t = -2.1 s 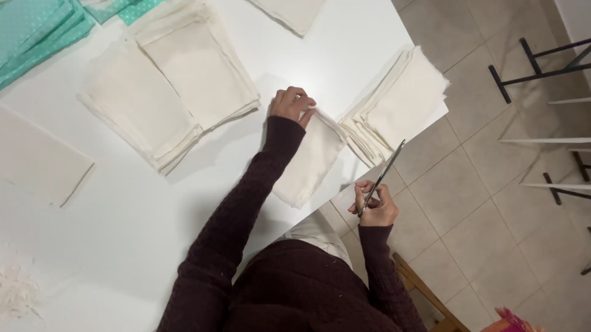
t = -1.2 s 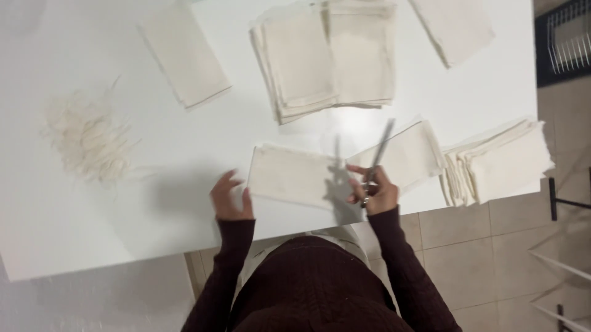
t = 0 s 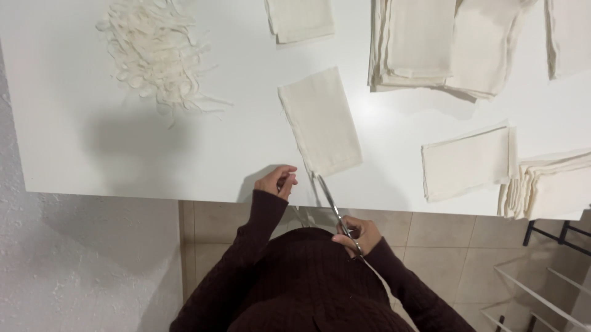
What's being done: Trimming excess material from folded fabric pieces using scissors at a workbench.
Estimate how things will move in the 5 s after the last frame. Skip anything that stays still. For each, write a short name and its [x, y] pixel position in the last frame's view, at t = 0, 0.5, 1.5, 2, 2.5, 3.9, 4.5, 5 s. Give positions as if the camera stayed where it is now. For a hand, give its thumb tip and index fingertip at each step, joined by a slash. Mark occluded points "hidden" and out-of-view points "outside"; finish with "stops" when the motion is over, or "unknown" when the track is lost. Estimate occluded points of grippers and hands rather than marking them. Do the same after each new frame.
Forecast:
metal scissors: [336, 212] [329, 203] [325, 189] [321, 182] [316, 172] [305, 141] [298, 129] [324, 134]
thin cream fabric strip: hidden hidden hidden hidden hidden [293, 144] [289, 134] [255, 129]
left hand: [292, 174]/[294, 171] [312, 172]/[311, 174] [309, 172]/[310, 172] [307, 172]/[309, 171] [308, 172]/[308, 171] [304, 178]/[307, 176] [304, 178]/[306, 176] [235, 152]/[235, 146]
right hand: [334, 238]/[344, 238] [324, 225]/[332, 226] [317, 212]/[330, 214] [314, 203]/[326, 206] [309, 194]/[321, 199] [298, 162]/[311, 169] [291, 152]/[306, 158] [312, 158]/[322, 160]

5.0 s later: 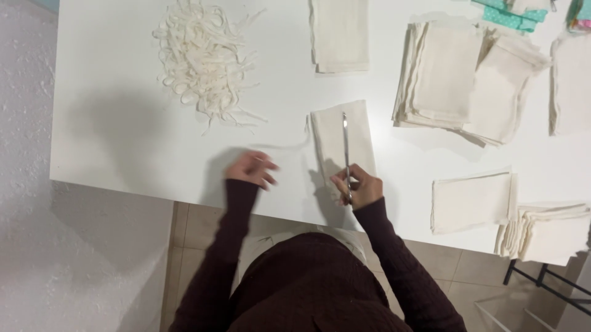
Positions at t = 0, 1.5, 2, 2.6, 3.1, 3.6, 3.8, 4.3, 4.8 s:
metal scissors: [346, 159] [341, 206] [320, 204] [320, 202] [320, 202] [318, 192] [318, 192] [316, 183] [312, 175]
folded cream fabric piece: [344, 149] [344, 149] [357, 143] [355, 140] [355, 139] [355, 138] [354, 138] [351, 136] [347, 137]
left hand: [264, 165]/[265, 159] [294, 173]/[290, 159] [308, 174]/[307, 176] [313, 176]/[310, 177] [310, 169]/[309, 170] [309, 168]/[307, 169] [311, 163]/[308, 164] [307, 164]/[305, 165] [304, 166]/[303, 165]
right hand: [333, 179]/[341, 182] [333, 226]/[341, 230] [311, 224]/[317, 227] [310, 223]/[320, 228] [308, 221]/[317, 227] [309, 211]/[317, 217] [307, 211]/[317, 217] [306, 201]/[314, 207] [303, 193]/[311, 200]

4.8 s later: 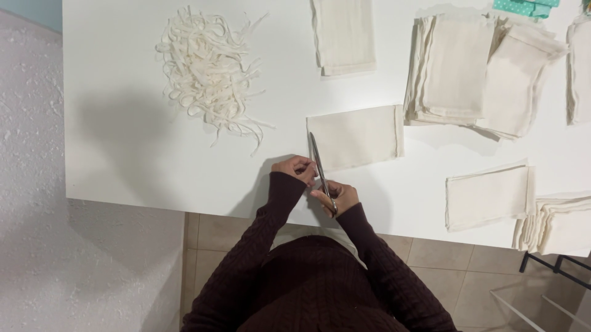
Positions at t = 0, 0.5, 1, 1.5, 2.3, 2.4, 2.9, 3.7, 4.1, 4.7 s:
metal scissors: [322, 175] [321, 164] [319, 154] [386, 147] [410, 154] [407, 159] [542, 143] outside [584, 256] [543, 225]
folded cream fabric piece: [356, 137] [358, 136] [360, 133] [364, 139] [377, 168] [380, 172] [524, 104] [532, 89] stops
folded cream fabric piece: [488, 196] [488, 196] [488, 196] [488, 196] [488, 196] [488, 196] [488, 196] [498, 201] [506, 205] [416, 189]
thin cream fabric strip: hidden hidden [308, 141] [272, 131] hidden hidden hidden hidden hidden hidden
left hand: [313, 167]/[313, 167] [312, 165]/[312, 167] [315, 166]/[313, 167] [261, 138]/[263, 136] [363, 156]/[365, 148] [384, 164]/[389, 156] [574, 70]/[576, 57] [522, 184]/[536, 161] [532, 176]/[540, 177] [385, 180]/[379, 176]
right hand: [313, 193]/[323, 200] [312, 182]/[321, 190] [307, 172]/[319, 183] [373, 159]/[375, 153] [397, 171]/[411, 157] [391, 175]/[399, 168] [514, 153]/[523, 157] [572, 239]/[574, 250] [557, 244]/[559, 255] [512, 223]/[518, 234]

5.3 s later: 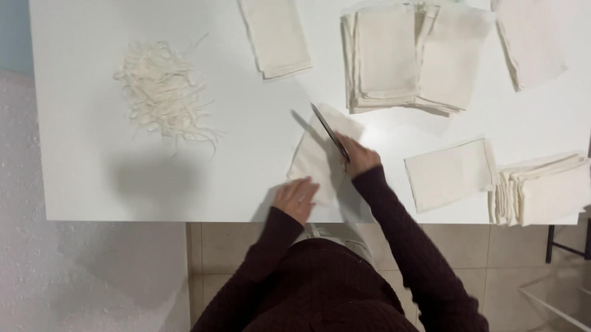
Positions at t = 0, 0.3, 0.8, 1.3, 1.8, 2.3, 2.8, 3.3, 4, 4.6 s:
metal scissors: [332, 136] [310, 113] [337, 174] [366, 143] [358, 147] [330, 234] [311, 218] [310, 220] [307, 209] [304, 197]
folded cream fabric piece: [325, 152] [311, 135] [323, 136] [330, 176] [321, 159] [325, 157] stops
left hand: [315, 202]/[318, 186] [320, 195]/[324, 178] [318, 180]/[317, 178] [311, 193]/[307, 183] [278, 165]/[272, 153] [292, 194]/[291, 193] [296, 196]/[296, 197] stops
right hand: [343, 156]/[339, 135] [322, 132]/[318, 118] [335, 190]/[342, 177] [352, 160]/[366, 154] [352, 161]/[357, 156] [328, 255]/[338, 256] [304, 239]/[314, 242] [301, 239]/[314, 244] [300, 230]/[312, 235] [294, 215]/[306, 223]

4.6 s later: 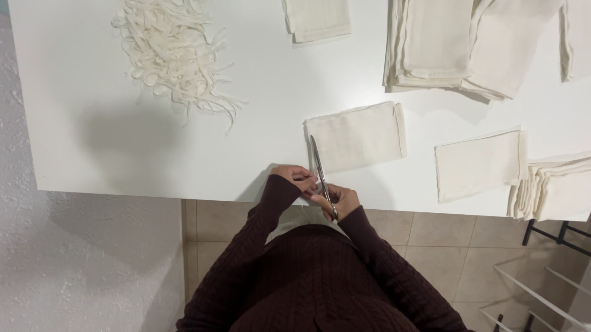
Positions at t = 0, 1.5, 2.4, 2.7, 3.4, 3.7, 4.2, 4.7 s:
metal scissors: [323, 179] [356, 151] [349, 104] [337, 117] [325, 219] [321, 213] stops
folded cream fabric piece: [356, 138] [360, 138] [335, 124] [329, 124] [327, 130] [333, 130] [338, 131] [339, 129]
thin cream fabric strip: [310, 159] [230, 105] hidden hidden hidden hidden hidden hidden
left hand: [315, 182]/[313, 181] [218, 115]/[218, 111] [328, 160]/[342, 150] [317, 151]/[311, 119] [302, 179]/[300, 180] [313, 182]/[310, 185] [316, 179]/[311, 181] [317, 185]/[314, 184]
right hand: [312, 198]/[324, 206] [345, 166]/[348, 164] [350, 126]/[355, 104] [340, 134]/[342, 109] [319, 238]/[325, 240] [314, 232]/[319, 234] stops

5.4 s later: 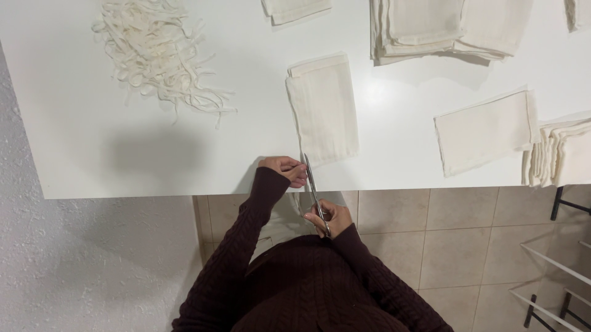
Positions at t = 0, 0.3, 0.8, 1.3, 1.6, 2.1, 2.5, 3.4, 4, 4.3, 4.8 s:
metal scissors: [315, 196] [315, 197] [315, 185] [313, 178] [312, 172] [309, 163] [307, 156] [304, 139] [303, 128] [301, 123] [389, 126]
thin cream fabric strip: hidden hidden hidden hidden hidden hidden hidden [294, 143] [296, 141] [291, 139] [223, 90]
left hand: [305, 168]/[302, 168] [305, 168]/[302, 168] [304, 170]/[304, 170] [301, 172]/[302, 170] [302, 173]/[301, 171] [301, 172]/[299, 171] [302, 175]/[300, 173] [303, 176]/[299, 176] [303, 181]/[301, 179] [292, 176]/[294, 175] [201, 93]/[177, 74]
right hand: [306, 217]/[314, 218] [307, 217]/[317, 219] [307, 204]/[313, 207] [305, 197]/[313, 202] [305, 191]/[312, 196] [301, 182]/[310, 189] [298, 174]/[306, 181] [293, 156]/[307, 169] [293, 148]/[306, 156] [293, 145]/[306, 152] [369, 140]/[377, 146]

